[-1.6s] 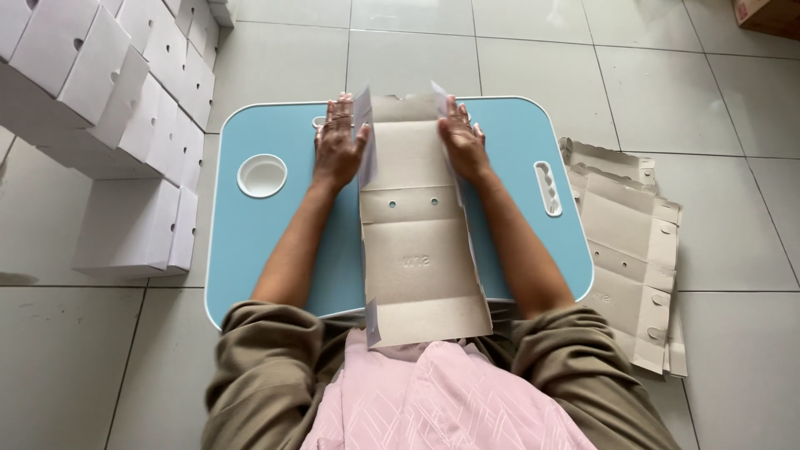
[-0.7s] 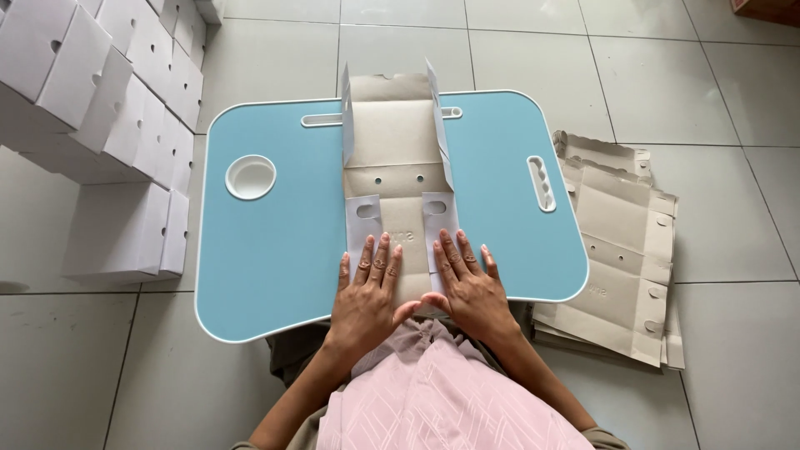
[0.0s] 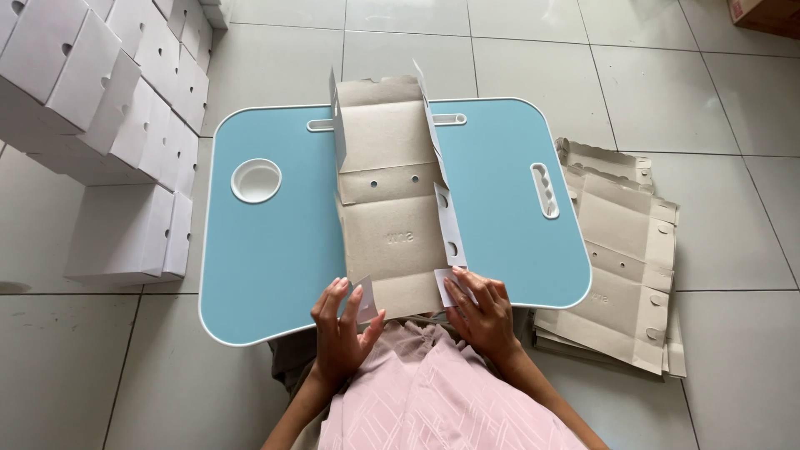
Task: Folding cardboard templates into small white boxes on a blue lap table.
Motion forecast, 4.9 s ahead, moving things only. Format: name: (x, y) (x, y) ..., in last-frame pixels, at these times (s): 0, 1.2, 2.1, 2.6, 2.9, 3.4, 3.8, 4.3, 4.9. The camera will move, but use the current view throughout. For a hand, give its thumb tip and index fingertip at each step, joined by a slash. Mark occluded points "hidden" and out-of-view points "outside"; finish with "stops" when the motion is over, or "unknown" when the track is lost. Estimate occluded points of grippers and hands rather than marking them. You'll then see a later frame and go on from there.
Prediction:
white cardboard box template: (395, 198) (401, 192) (397, 202) (384, 197) (374, 193) (370, 188) (372, 189) (380, 194) (425, 185)
left hand: (381, 308)/(360, 291) (386, 309)/(383, 292) (359, 265)/(360, 256) (369, 265)/(368, 255) (428, 289)/(429, 271) (416, 279)/(414, 257) (419, 280)/(415, 258) (426, 290)/(434, 266) (407, 260)/(406, 232)
right hand: (450, 299)/(446, 280) (457, 280)/(450, 264) (461, 254)/(456, 251) (437, 255)/(435, 245) (438, 258)/(425, 245) (441, 264)/(440, 235) (435, 267)/(442, 233) (436, 267)/(421, 257) (478, 247)/(480, 226)

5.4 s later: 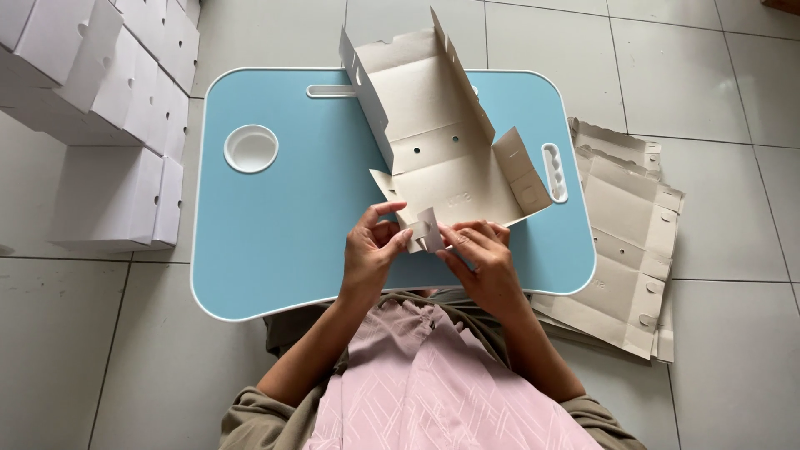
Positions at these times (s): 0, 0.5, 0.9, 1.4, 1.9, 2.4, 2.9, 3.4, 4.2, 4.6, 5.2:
white cardboard box template: (438, 150) (439, 147) (426, 144) (381, 118) (368, 118) (366, 119) (378, 116) (394, 122) (428, 125) stops
left hand: (412, 231)/(405, 202) (421, 224)/(414, 194) (400, 218)/(392, 189) (437, 103)/(427, 96) (409, 111)/(420, 111) (408, 122)/(422, 118) (435, 141)/(447, 113) (331, 133)/(313, 98) (358, 141)/(358, 122) (370, 142)/(365, 123) (373, 140)/(365, 120)
right hand: (438, 252)/(436, 227) (440, 237)/(437, 220) (399, 244)/(396, 232) (457, 145)/(464, 169) (444, 124)/(442, 134) (434, 118)/(434, 134) (441, 103)/(445, 95) (453, 108)/(458, 95) (397, 127)/(381, 100) (393, 148)/(381, 126) (390, 148)/(377, 129)

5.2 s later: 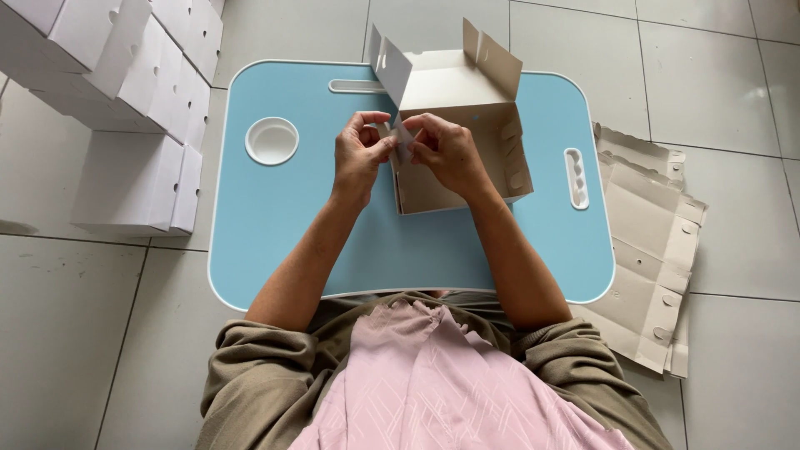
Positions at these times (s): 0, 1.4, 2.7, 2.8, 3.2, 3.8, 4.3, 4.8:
white cardboard box template: (458, 125) (421, 131) (434, 129) (440, 123) (427, 104) (419, 105) (412, 110) (407, 117)
left hand: (395, 138)/(388, 118) (366, 107)/(368, 95) (523, 127)/(510, 110) (505, 109)/(502, 99) (464, 101)/(486, 84) (477, 120)/(477, 118) (472, 120)/(479, 111) (477, 132)/(488, 120)
right hand: (412, 148)/(400, 128) (498, 87)/(466, 88) (477, 124)/(500, 104) (480, 119)/(499, 109) (513, 116)/(509, 110) (498, 120)/(494, 117) (493, 121)/(501, 111) (474, 130)/(490, 120)

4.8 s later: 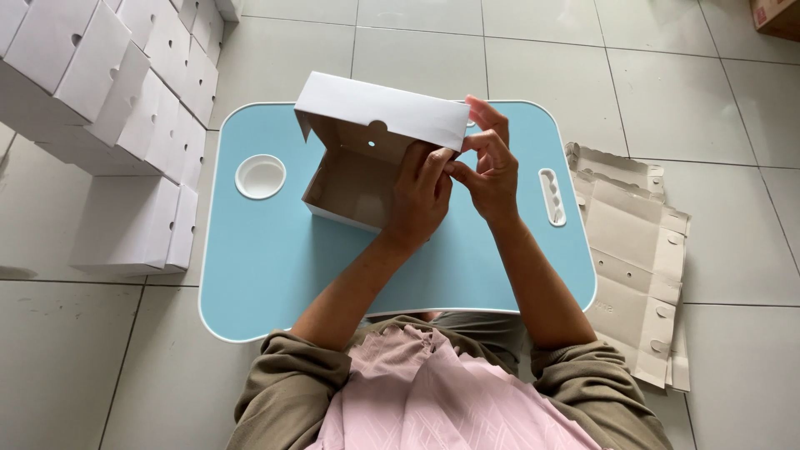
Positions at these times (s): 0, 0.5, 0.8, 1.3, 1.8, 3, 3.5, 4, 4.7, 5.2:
white cardboard box template: (379, 150) (405, 146) (413, 156) (416, 155) (394, 146) (397, 133) (400, 133) (409, 143) (396, 158) (401, 167)
left hand: (446, 160)/(453, 149) (346, 135)/(310, 110) (358, 157)/(329, 106) (390, 167)/(344, 115) (369, 154)/(363, 148) (342, 146)/(339, 148) (346, 147)/(342, 147) (367, 156)/(348, 154) (329, 148)/(308, 104) (324, 151)/(311, 108)
right hand: (442, 159)/(456, 148) (472, 138)/(490, 140) (480, 124)/(492, 125) (364, 177)/(380, 176) (391, 95)/(398, 123) (357, 154)/(358, 143) (358, 156)/(358, 150) (365, 150)/(360, 145) (454, 164)/(436, 157) (452, 174)/(482, 106)

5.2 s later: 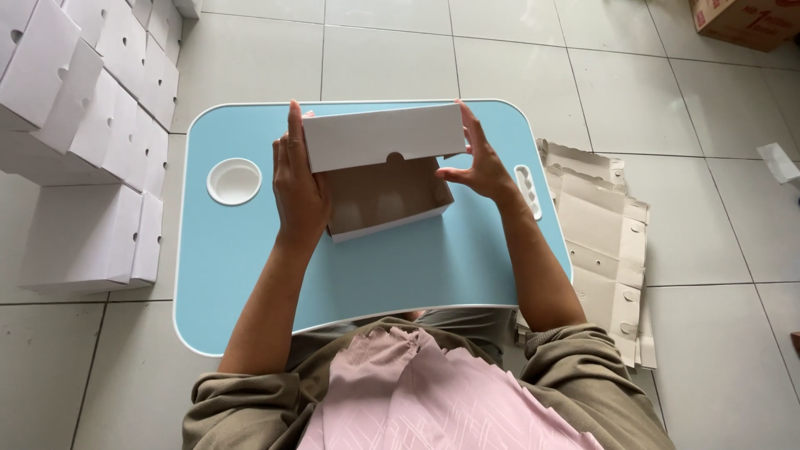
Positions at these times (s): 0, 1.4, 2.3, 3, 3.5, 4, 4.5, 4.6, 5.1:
white cardboard box template: (385, 167) (396, 157) (389, 195) (392, 197) (383, 192) (334, 193) (41, 265) (35, 283) (80, 240)
left hand: (307, 153)/(292, 109) (314, 149)/(312, 118) (296, 186)/(327, 159) (369, 206)/(357, 171) (369, 215)/(355, 177) (289, 209)/(258, 182) outside outside (41, 278)/(16, 302)
right hand: (434, 173)/(461, 105) (455, 140)/(455, 147) (450, 170)/(429, 144) (416, 197)/(412, 153) (413, 200)/(411, 168) (386, 179)/(385, 149) (309, 204)/(298, 169) (301, 214)/(290, 177) (301, 237)/(285, 207)

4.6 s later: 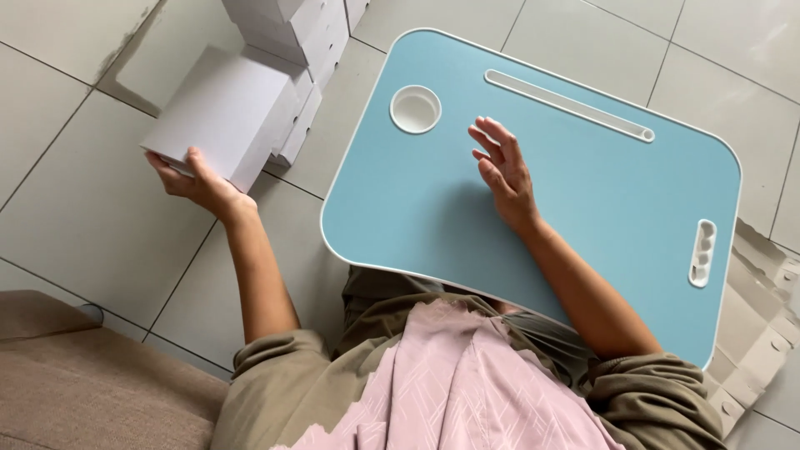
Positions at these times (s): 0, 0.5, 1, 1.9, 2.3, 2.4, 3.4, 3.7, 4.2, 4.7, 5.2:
white cardboard box template: (225, 119) (256, 98) (313, 95) (313, 95) (313, 95) hidden hidden hidden hidden hidden hidden
white cardboard box template: (748, 325) (748, 325) (748, 325) (748, 325) (748, 325) (748, 325) (770, 345) (749, 344) outside outside outside
left hand: (191, 144)/(145, 148) (223, 116)/(197, 127) (304, 55)/(250, 38) (629, 258)/(649, 220) (638, 255)/(658, 218) (635, 253)/(655, 216) (639, 252)/(656, 215) (639, 253)/(656, 216) (639, 254)/(656, 217) (638, 256)/(654, 219) (687, 353)/(685, 350)
right hand: (482, 162)/(486, 122) (468, 183)/(467, 148) (528, 219)/(533, 184) (715, 319)/(722, 313) (654, 284)/(685, 292) (651, 277)/(684, 287) (692, 287)/(710, 269) (673, 287)/(667, 282) (781, 339)/(791, 322) outside outside

